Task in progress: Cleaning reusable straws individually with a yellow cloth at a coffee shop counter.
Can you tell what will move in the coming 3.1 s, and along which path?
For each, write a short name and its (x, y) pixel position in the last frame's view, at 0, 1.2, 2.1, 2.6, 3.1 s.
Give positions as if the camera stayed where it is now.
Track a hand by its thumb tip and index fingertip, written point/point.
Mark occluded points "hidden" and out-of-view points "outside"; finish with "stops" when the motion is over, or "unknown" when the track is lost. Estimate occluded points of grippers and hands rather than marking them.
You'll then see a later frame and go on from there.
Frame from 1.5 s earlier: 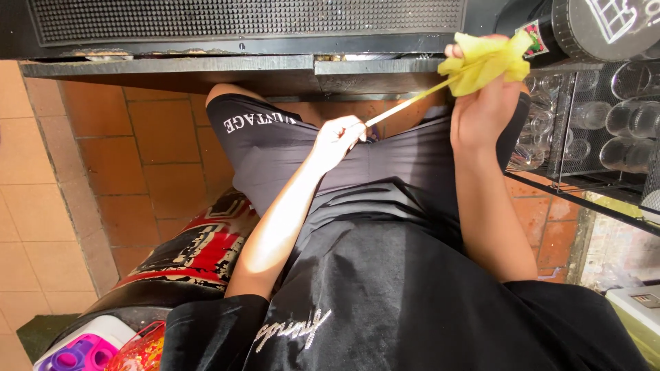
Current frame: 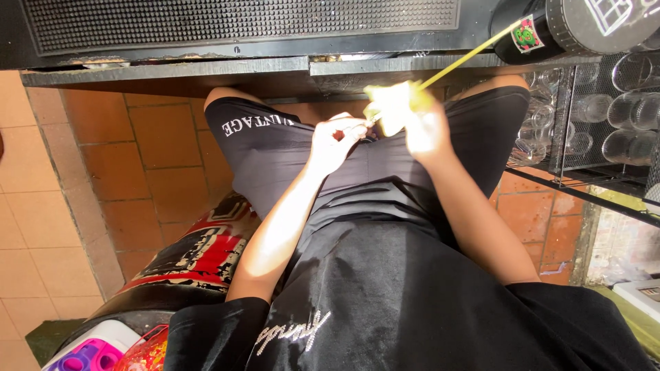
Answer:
yellow cloth: (395, 105) (486, 40) (389, 153) (413, 141) (399, 143)
thin yellowish reusable straw: (443, 72) (434, 80) (416, 82) hidden hidden
left hand: (364, 130)/(369, 126) (374, 137)/(374, 133) (417, 55)/(427, 26) unknown
right hand: (407, 98)/(394, 91) (491, 31)/(480, 25) (397, 140)/(380, 139) (425, 145)/(398, 130) (414, 141)/(399, 121)

